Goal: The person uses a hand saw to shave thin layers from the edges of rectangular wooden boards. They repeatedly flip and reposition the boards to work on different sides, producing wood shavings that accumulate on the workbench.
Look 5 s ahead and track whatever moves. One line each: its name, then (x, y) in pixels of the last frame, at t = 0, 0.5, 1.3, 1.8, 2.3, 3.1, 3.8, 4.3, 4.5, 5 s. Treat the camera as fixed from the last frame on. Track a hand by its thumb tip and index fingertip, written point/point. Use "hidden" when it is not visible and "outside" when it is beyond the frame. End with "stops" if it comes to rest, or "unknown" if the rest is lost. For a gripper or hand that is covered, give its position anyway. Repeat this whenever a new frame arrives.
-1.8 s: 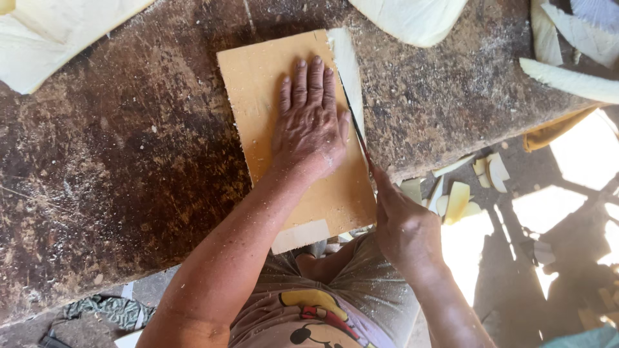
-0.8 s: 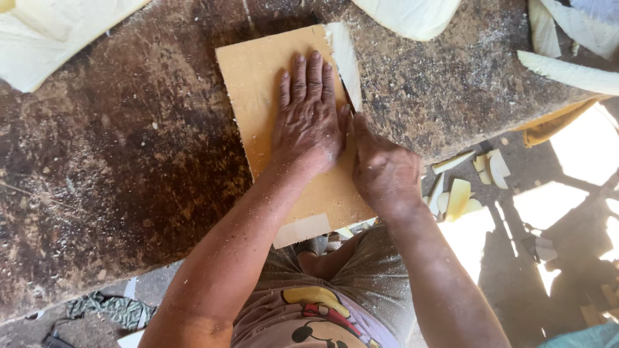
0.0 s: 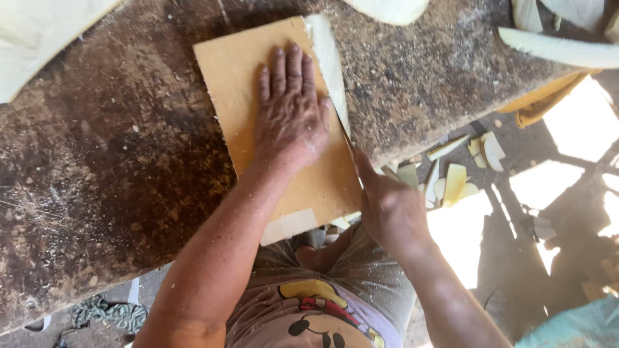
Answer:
blue and red hacksaw blade: (345, 135) (352, 157) (359, 202) (360, 215) (359, 179) (333, 101) (356, 189) (415, 129) (399, 139) (387, 152)
rectangular wooden template board: (279, 128) (281, 126) (278, 128) (277, 124) (282, 121) (280, 125) (278, 126) (282, 126) (284, 117) (18, 144)
long white foam strip: (330, 68) (330, 68) (330, 68) (330, 68) (330, 68) (330, 68) (356, 133) (481, 118) (479, 107) (479, 107)
left hand: (326, 94)/(302, 49) (325, 99)/(300, 54) (326, 94)/(304, 48) (325, 91)/(304, 47) (327, 88)/(304, 42) (322, 95)/(300, 49) (318, 93)/(297, 49) (324, 224)/(328, 144) (294, 199)/(297, 150) outside
right hand: (366, 171)/(355, 139) (369, 193)/(358, 157) (376, 244)/(370, 207) (378, 266)/(374, 229) (370, 208)/(363, 177) (353, 153)/(346, 125) (366, 219)/(360, 194) (400, 218)/(404, 202) (384, 224)/(380, 210) (372, 221)/(364, 213)

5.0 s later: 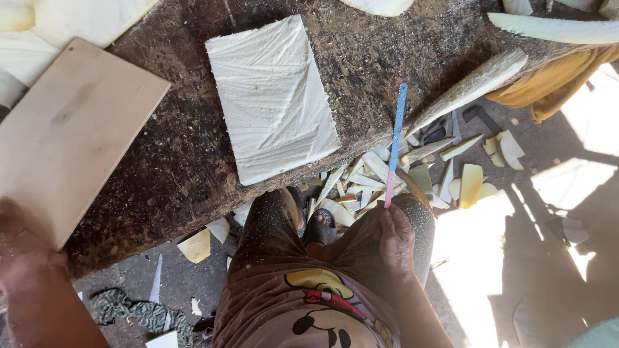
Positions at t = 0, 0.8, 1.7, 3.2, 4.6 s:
blue and red hacksaw blade: (396, 144) (386, 152) (385, 150) (383, 151) (379, 154)
rectangular white foam sheet: (273, 100) (305, 96) (232, 58) (270, 98) (259, 86)
left hand: (13, 203)/(18, 198) (271, 102)/(256, 88) (230, 106)/(208, 85) (201, 122)/(194, 108) (178, 118)/(184, 103)

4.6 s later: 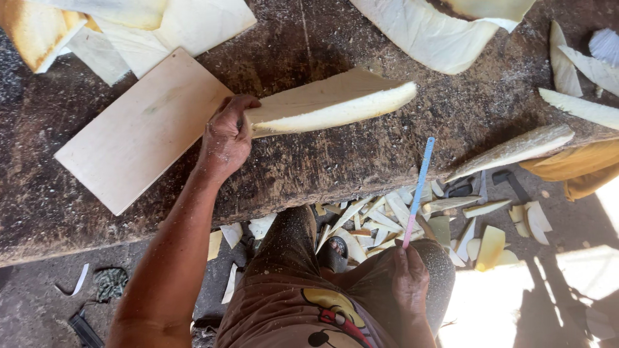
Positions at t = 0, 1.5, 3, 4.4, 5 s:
blue and red hacksaw blade: (419, 191) (404, 160) (389, 131) (380, 140) (382, 142)
rectangular white foam sheet: (324, 103) (324, 92) (322, 114) (319, 113) (311, 113)
left hand: (249, 117)/(259, 106) (383, 114)/(382, 75) (373, 128)/(372, 90) (375, 117)/(359, 73) (361, 107)/(333, 70)
right hand: (400, 249)/(396, 241) (408, 245)/(415, 220) (389, 207)/(390, 187) (386, 216)/(385, 192) (389, 218)/(391, 194)

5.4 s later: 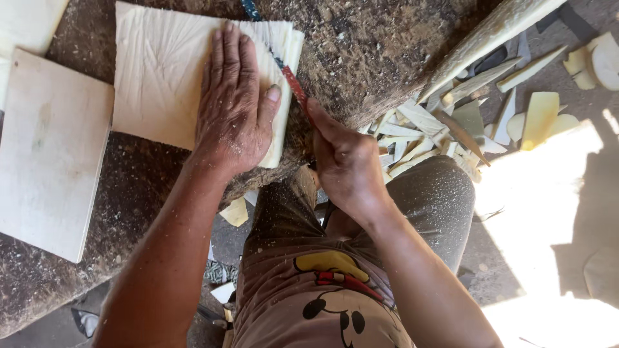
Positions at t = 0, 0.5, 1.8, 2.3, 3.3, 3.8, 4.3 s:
blue and red hacksaw blade: (278, 60) (274, 58) (286, 73) (277, 74) (318, 66) (316, 90) (314, 84)
left hand: (273, 88)/(241, 35) (271, 81)/(234, 30) (280, 87)/(247, 34) (284, 85)/(244, 31) (296, 84)/(265, 25) (298, 85)/(260, 25) (296, 77)/(255, 21)
right hand: (326, 137)/(315, 111) (325, 150)/(313, 122) (321, 170)/(317, 135) (320, 181)/(313, 148) (340, 167)/(337, 134) (336, 177)/(335, 138) (339, 187)/(331, 158)

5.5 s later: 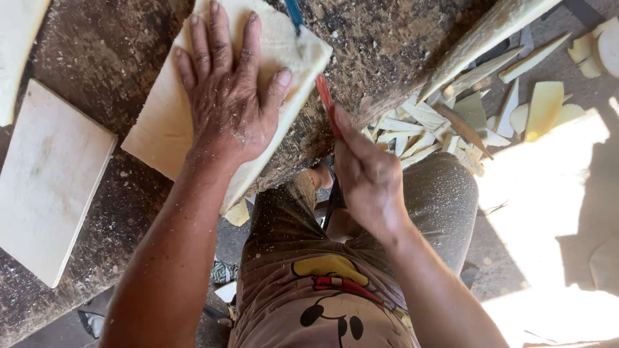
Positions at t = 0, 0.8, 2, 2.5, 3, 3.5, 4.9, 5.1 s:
blue and red hacksaw blade: (311, 58) (292, 73) (288, 85) (273, 85) (271, 87) (275, 107) (251, 82) (258, 103)
left hand: (284, 79)/(247, 22) (284, 78)/(239, 19) (278, 87)/(232, 27) (283, 105)/(228, 41) (287, 105)/(219, 41) (283, 93)/(201, 38) (279, 97)/(261, 45) (283, 96)/(241, 35)
right hand: (346, 157)/(332, 128) (332, 154)/(326, 117) (348, 200)/(339, 166) (329, 182)/(318, 149) (326, 194)/(317, 165) (318, 199)/(312, 164) (304, 167)/(292, 143) (317, 204)/(308, 175)

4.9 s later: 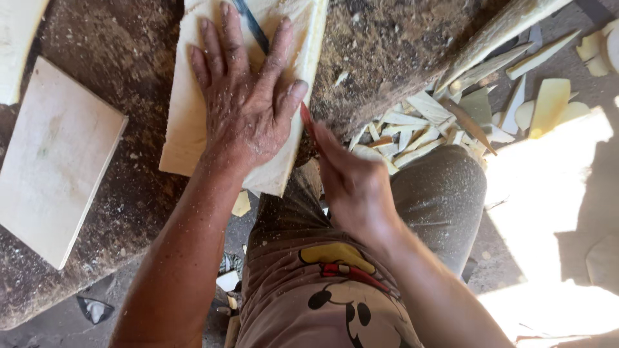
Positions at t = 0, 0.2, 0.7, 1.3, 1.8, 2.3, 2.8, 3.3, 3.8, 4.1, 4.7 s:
blue and red hacksaw blade: (273, 63) (279, 86) (283, 103) (282, 63) (286, 62) (284, 92) (304, 142) (298, 135) (301, 118) (293, 118) (280, 104)
rectangular white foam sheet: (244, 87) (243, 86) (252, 91) (256, 86) (257, 82) (256, 83) (260, 88) (249, 76) (249, 78) (248, 77) (246, 73)
left hand: (297, 81)/(282, 25) (302, 80)/(262, 13) (301, 75)/(215, 13) (310, 89)/(249, 16) (314, 86)/(233, 9) (313, 86)/(220, 11) (307, 82)/(211, 17) (301, 69)/(205, 15) (293, 74)/(250, 10) (297, 73)/(222, 14) (302, 67)/(208, 12)
right hand: (323, 154)/(312, 129) (336, 192)/(327, 162) (331, 194)/(324, 159) (336, 154)/(327, 124) (336, 168)/(327, 135) (330, 197)/(324, 164) (335, 209)/(328, 174) (336, 222)/(331, 189) (333, 175)/(325, 147) (328, 192)/(321, 165) (325, 185)/(319, 160)

